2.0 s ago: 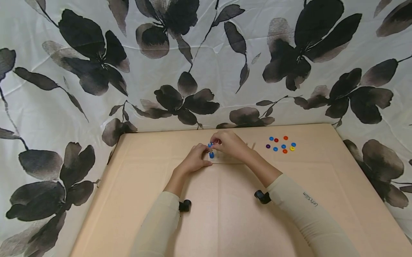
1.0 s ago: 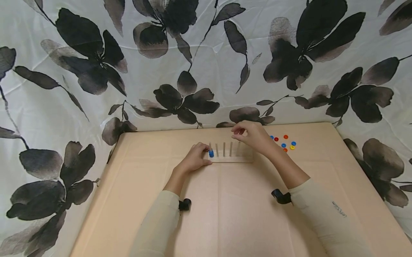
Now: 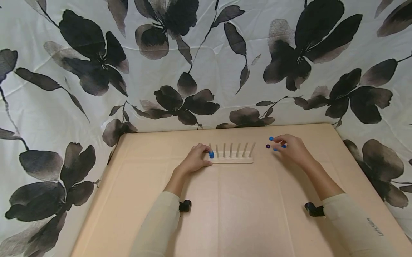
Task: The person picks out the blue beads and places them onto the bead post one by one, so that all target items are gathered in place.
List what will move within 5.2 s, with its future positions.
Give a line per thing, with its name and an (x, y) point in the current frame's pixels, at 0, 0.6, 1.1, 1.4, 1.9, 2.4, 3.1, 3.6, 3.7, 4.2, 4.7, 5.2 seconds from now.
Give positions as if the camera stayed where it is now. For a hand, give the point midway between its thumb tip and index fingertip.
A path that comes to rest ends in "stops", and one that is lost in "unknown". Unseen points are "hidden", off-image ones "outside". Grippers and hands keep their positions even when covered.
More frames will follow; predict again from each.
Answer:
blue bead: (276, 149) (276, 149) (276, 150) (276, 149) (278, 148) (274, 141) (254, 134) (234, 138) (230, 139) (217, 142) (211, 143) (210, 145)
right hand: (274, 144) (276, 150) (275, 151) (276, 151) (277, 149) (274, 142) (253, 136) (233, 139) (229, 141) (216, 143) (209, 145) (209, 147)

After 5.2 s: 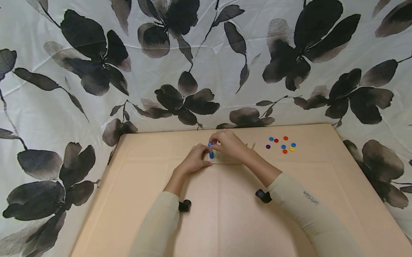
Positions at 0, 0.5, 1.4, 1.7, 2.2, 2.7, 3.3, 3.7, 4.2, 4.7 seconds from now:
right hand: (209, 146) (209, 146) (213, 143) (224, 140) (249, 141) (275, 143) (283, 148) (282, 150) (279, 151) (279, 152)

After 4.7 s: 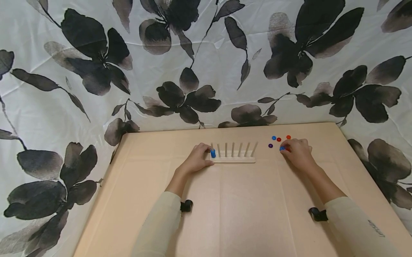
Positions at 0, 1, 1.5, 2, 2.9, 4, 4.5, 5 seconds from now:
blue bead: (283, 148) (267, 140) (254, 130) (234, 130) (213, 139) (212, 143) (213, 152) (213, 152)
right hand: (282, 150) (266, 142) (253, 132) (232, 131) (211, 141) (211, 144) (216, 143) (235, 140)

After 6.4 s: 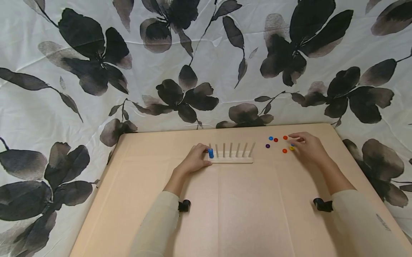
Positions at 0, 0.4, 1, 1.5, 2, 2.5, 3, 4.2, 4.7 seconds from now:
blue bead: hidden (292, 143) (292, 138) (294, 137) (295, 136) (285, 133) (267, 128) (224, 134) (213, 136)
right hand: (290, 140) (292, 143) (292, 139) (294, 138) (295, 138) (285, 134) (266, 131) (223, 135) (213, 138)

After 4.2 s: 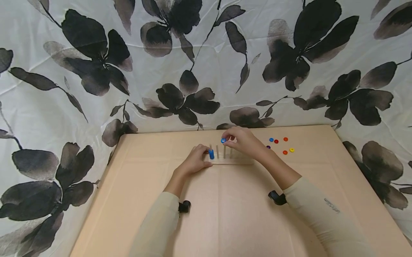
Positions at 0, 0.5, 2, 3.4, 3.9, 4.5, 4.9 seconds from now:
blue bead: (223, 141) (212, 142) (212, 147) stops
right hand: (222, 142) (212, 144) (214, 142) (270, 133) (271, 133) (269, 136) (270, 137)

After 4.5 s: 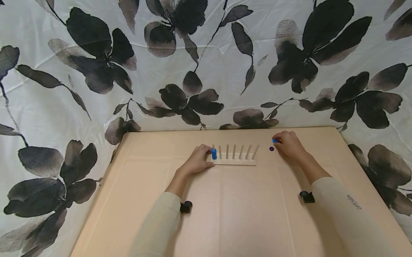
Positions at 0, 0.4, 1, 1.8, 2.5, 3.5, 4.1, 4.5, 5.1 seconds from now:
blue bead: (275, 141) (275, 142) (270, 139) (260, 137) (241, 137) (213, 146) (214, 144) (214, 143) (214, 147)
right hand: (274, 141) (275, 143) (269, 140) (259, 138) (239, 139) (211, 146) (212, 146) (212, 145) (215, 143)

